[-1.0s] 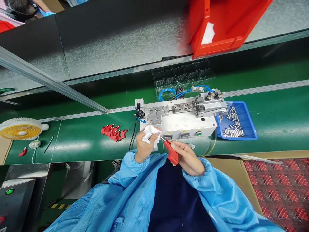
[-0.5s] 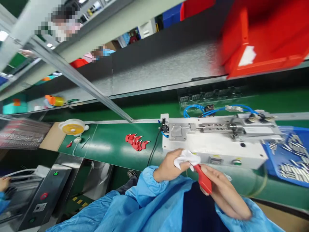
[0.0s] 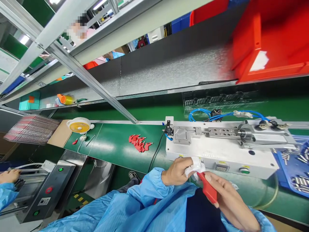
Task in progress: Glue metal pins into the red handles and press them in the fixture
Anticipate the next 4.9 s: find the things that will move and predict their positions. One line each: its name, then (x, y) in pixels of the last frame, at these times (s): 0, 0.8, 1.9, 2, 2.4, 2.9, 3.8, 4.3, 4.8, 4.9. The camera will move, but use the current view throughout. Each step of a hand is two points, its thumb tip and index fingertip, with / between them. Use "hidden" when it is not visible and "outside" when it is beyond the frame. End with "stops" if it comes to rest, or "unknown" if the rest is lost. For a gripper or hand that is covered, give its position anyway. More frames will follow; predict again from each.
white wiping cloth: (195, 168) (192, 169) (187, 133) (191, 134) (195, 138) (191, 138) (189, 137) (187, 137) (180, 153) (180, 167)
left hand: (199, 171)/(198, 168) (194, 170)/(192, 171) (185, 132)/(190, 130) (185, 133)/(190, 131) (189, 136)/(191, 135) (183, 136)/(190, 135) (184, 135)/(186, 136) (184, 136)/(186, 135) (179, 153)/(184, 153) (180, 165)/(183, 165)
right hand: (203, 171)/(200, 183) (200, 176)/(197, 182) (205, 177)/(203, 178) (205, 176)/(202, 178) (204, 175)/(202, 178) (208, 177)/(204, 180) (210, 180)/(207, 184) (206, 179)/(204, 184) (212, 178)/(208, 181) (213, 177)/(208, 179)

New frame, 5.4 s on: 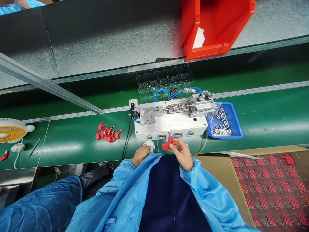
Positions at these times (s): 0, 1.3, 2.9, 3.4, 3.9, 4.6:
red handle with metal pin: (168, 144) (111, 131) hidden hidden hidden hidden
red plastic handle: (287, 159) (287, 159) (287, 159) (274, 153) (261, 147) (157, 148)
left hand: (149, 151)/(150, 151) (110, 126)/(117, 127) unknown
right hand: (169, 142)/(169, 141) (164, 145)/(163, 145) unknown

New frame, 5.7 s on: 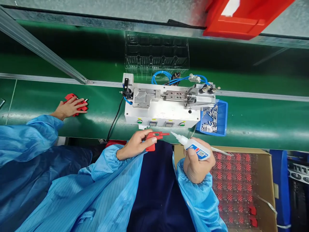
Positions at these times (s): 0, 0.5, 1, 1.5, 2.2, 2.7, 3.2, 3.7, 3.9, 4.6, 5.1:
red plastic handle: (153, 139) (151, 140) (151, 141) (151, 141) (151, 141) (151, 141) (151, 140) (153, 138) (156, 136) (152, 135) (150, 132)
white glue bottle: (195, 148) (192, 150) (192, 151) (192, 151) (192, 150) (195, 147) (173, 135) (169, 135) (169, 134) (172, 134) (173, 134)
left hand: (158, 136)/(150, 143) (157, 138)/(151, 142) (157, 139)/(152, 142) (157, 139)/(152, 142) (157, 138)/(152, 142) (157, 138)/(152, 142) (157, 137)/(150, 142) (160, 134)/(153, 138) (161, 132)/(154, 136) (158, 132)/(153, 136) (154, 128)/(151, 132)
right hand: (189, 146)/(191, 135) (186, 146)/(186, 142) (186, 147)/(186, 142) (186, 147)/(185, 142) (185, 146)/(184, 141) (190, 147)/(189, 140) (168, 135)/(172, 133) (167, 135)/(168, 133) (167, 133)/(168, 131) (169, 133)/(170, 132) (170, 132)/(172, 129)

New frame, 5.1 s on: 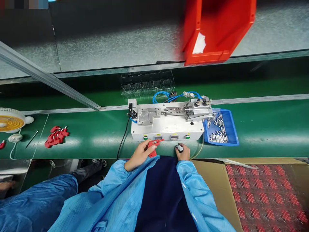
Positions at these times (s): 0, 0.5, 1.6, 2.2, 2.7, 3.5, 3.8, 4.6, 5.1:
red plastic handle: (153, 148) (152, 146) (153, 145) (153, 145) (153, 144) (144, 114) (146, 111) (146, 117) (146, 118)
left hand: (155, 143)/(154, 148) (155, 142)/(154, 148) (156, 143)/(153, 148) (156, 142)/(154, 147) (155, 140)/(155, 145) (144, 111)/(144, 113) (145, 110)/(146, 110) (146, 118)/(145, 112) (146, 118)/(145, 115)
right hand: (175, 146)/(177, 143) (175, 147)/(175, 145) (175, 146)/(175, 144) (175, 146)/(175, 144) (174, 145)/(175, 143) (175, 145)/(176, 144) (176, 145)/(176, 143) (215, 136)/(214, 133) (215, 128)/(216, 131)

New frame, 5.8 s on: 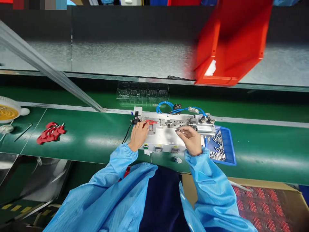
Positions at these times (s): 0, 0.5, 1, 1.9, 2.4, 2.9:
metal pin: (178, 130) (159, 122) (156, 122) stops
left hand: (146, 128)/(149, 123) (149, 126)/(152, 125) (150, 130)/(151, 125) (141, 138)/(144, 137) (145, 147)/(142, 149) (145, 148)/(141, 150)
right hand: (176, 132)/(178, 130) (161, 123)/(160, 123) (158, 122)/(156, 122) (182, 138)/(182, 140) (188, 153)/(188, 151) (186, 152)/(187, 152)

